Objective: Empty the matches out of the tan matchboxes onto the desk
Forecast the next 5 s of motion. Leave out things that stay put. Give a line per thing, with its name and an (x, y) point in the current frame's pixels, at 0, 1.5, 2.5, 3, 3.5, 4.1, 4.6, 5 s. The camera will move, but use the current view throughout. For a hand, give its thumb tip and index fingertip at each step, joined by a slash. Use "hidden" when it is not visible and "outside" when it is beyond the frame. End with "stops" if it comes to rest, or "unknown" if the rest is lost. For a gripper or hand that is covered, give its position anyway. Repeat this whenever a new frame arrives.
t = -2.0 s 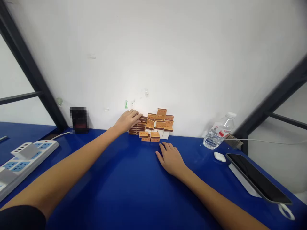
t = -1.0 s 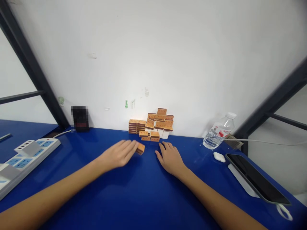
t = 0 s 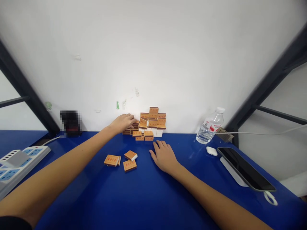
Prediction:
stacked pair of tan matchboxes: hidden (125, 125) (107, 141) stops
tan matchbox: hidden hidden hidden (126, 126) (122, 133) (122, 133) (122, 140) (122, 140)
tan matchbox: hidden hidden hidden hidden (126, 130) (127, 130) (120, 136) (120, 136)
left hand: (132, 126)/(134, 123) (126, 125)/(127, 122) (119, 132)/(119, 128) (124, 127)/(126, 125) (118, 135)/(120, 129) (122, 135)/(123, 132) (130, 130)/(133, 124) (131, 129)/(136, 124)

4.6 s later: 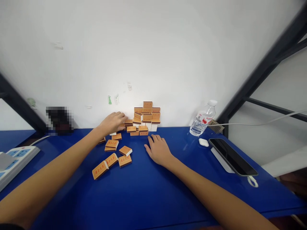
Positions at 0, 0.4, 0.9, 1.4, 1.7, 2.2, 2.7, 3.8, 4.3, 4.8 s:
tan matchbox: (112, 144) (112, 144) (112, 144) (112, 144) (112, 144) (111, 144) (102, 138) stops
tan matchbox: (110, 149) (110, 149) (110, 149) (110, 149) (110, 149) (106, 148) (99, 142) stops
tan matchbox sleeve: hidden hidden hidden (137, 140) (144, 148) (143, 149) (151, 143) hidden hidden (155, 146)
left hand: (124, 126)/(127, 120) (125, 125)/(130, 120) (126, 123)/(128, 121) (134, 143)/(135, 138) (144, 148)/(145, 141) (129, 157)/(129, 155) (123, 152)/(124, 150) unknown
right hand: (146, 144)/(148, 137) (146, 144)/(148, 137) (146, 144)/(148, 137) (146, 145)/(148, 138) (156, 134)/(155, 135) (138, 154)/(138, 141) (146, 146)/(152, 140) (146, 147)/(151, 144) (146, 148)/(150, 145) (154, 149)/(156, 144)

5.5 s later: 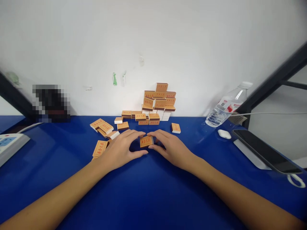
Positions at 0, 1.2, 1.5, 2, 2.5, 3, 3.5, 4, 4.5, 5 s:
tan matchbox sleeve: (146, 141) (147, 139) (147, 140) (180, 116) (172, 118) stops
tan matchbox sleeve: (176, 128) (176, 128) (176, 128) (176, 128) (176, 128) (173, 127) (150, 136) (141, 141) (144, 141) (144, 139)
white matchbox tray: hidden (138, 140) (138, 141) (141, 142) (141, 145) (144, 151) stops
bunch of red-tipped matches: hidden (138, 140) (139, 141) (141, 142) (141, 145) (144, 151) stops
left hand: (146, 150)/(145, 138) (144, 146)/(142, 134) (145, 147)/(142, 135) (143, 147)/(142, 138) (144, 150)/(143, 141) (150, 157)/(148, 144) (147, 146)/(145, 130) (150, 146)/(147, 130) (147, 146)/(145, 133) (147, 146)/(145, 133)
right hand: (150, 147)/(146, 137) (153, 134)/(155, 141) (151, 139)/(154, 143) (181, 113)/(183, 117) (175, 119)/(177, 119) (173, 131)/(179, 131) (153, 145)/(156, 138) (150, 148)/(152, 146) (151, 138)/(153, 134) (150, 140)/(150, 144)

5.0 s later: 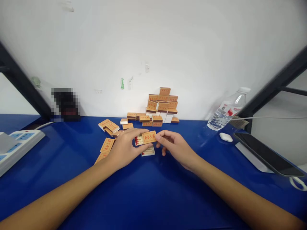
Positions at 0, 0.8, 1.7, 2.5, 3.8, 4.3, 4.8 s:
tan matchbox sleeve: (149, 137) (189, 115) (175, 117) stops
white matchbox tray: (148, 151) (148, 151) (148, 151) (148, 151) (161, 141) (161, 140) (162, 134)
white matchbox tray: (139, 140) (145, 132) (145, 134) (143, 130) (143, 134) (142, 137) (140, 132)
bunch of red-tipped matches: (148, 151) (148, 151) (148, 151) (148, 151) (161, 141) (161, 139) (162, 134)
left hand: (151, 144)/(149, 132) (147, 138)/(144, 129) (147, 140)/(144, 131) (145, 135)/(142, 126) (144, 139)/(139, 131) (143, 141)/(140, 134) (140, 136)/(137, 127)
right hand: (154, 138)/(154, 143) (190, 114)/(191, 118) (177, 122)/(179, 123) (196, 110)/(197, 110) (164, 136)/(155, 131) (164, 148)/(165, 138) (165, 138)/(166, 134)

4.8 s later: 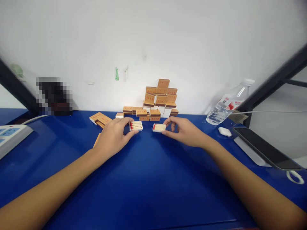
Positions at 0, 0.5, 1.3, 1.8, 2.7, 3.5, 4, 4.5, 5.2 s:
white matchbox tray: (159, 128) (158, 122) (154, 125) (153, 124) (158, 119) (193, 122) (195, 117) stops
white matchbox tray: (136, 126) (138, 130) (145, 141) (145, 142) (144, 141) (145, 136) stops
bunch of red-tipped matches: (159, 128) (158, 122) (154, 130) stops
left hand: (136, 130)/(133, 121) (138, 133)/(135, 126) (144, 145)/(145, 137) (144, 145)/(145, 139) (145, 145)/(145, 138) (145, 141)/(143, 132) stops
right hand: (162, 132)/(164, 128) (161, 127)/(164, 120) (161, 129)/(158, 125) (157, 127)/(156, 126) (163, 122)/(162, 118) (197, 116)/(201, 120) (194, 115)/(198, 114) unknown

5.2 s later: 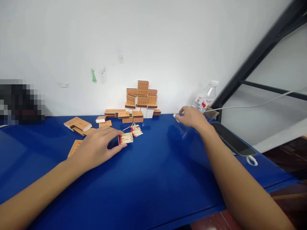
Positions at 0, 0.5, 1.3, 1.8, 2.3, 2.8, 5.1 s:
white matchbox tray: (177, 117) (175, 119) (172, 125) stops
white matchbox tray: (126, 138) (127, 142) (127, 143) (127, 144) (128, 145) (128, 145) hidden
bunch of red-tipped matches: (136, 131) (136, 131) (135, 132) (134, 133) (130, 135) (130, 135) hidden
single red-tipped match: (127, 128) (127, 128) (127, 128) (127, 128) (129, 124) (131, 119) hidden
left hand: (125, 143)/(123, 135) (125, 147)/(124, 139) (126, 148)/(124, 141) (127, 148)/(124, 141) (127, 150)/(124, 143) (127, 150)/(125, 143) unknown
right hand: (175, 114)/(179, 113) (153, 126)/(151, 126) (142, 126)/(135, 124) (139, 126)/(135, 128) (126, 128)/(125, 129) (134, 120)/(132, 120) (97, 169)/(90, 161)

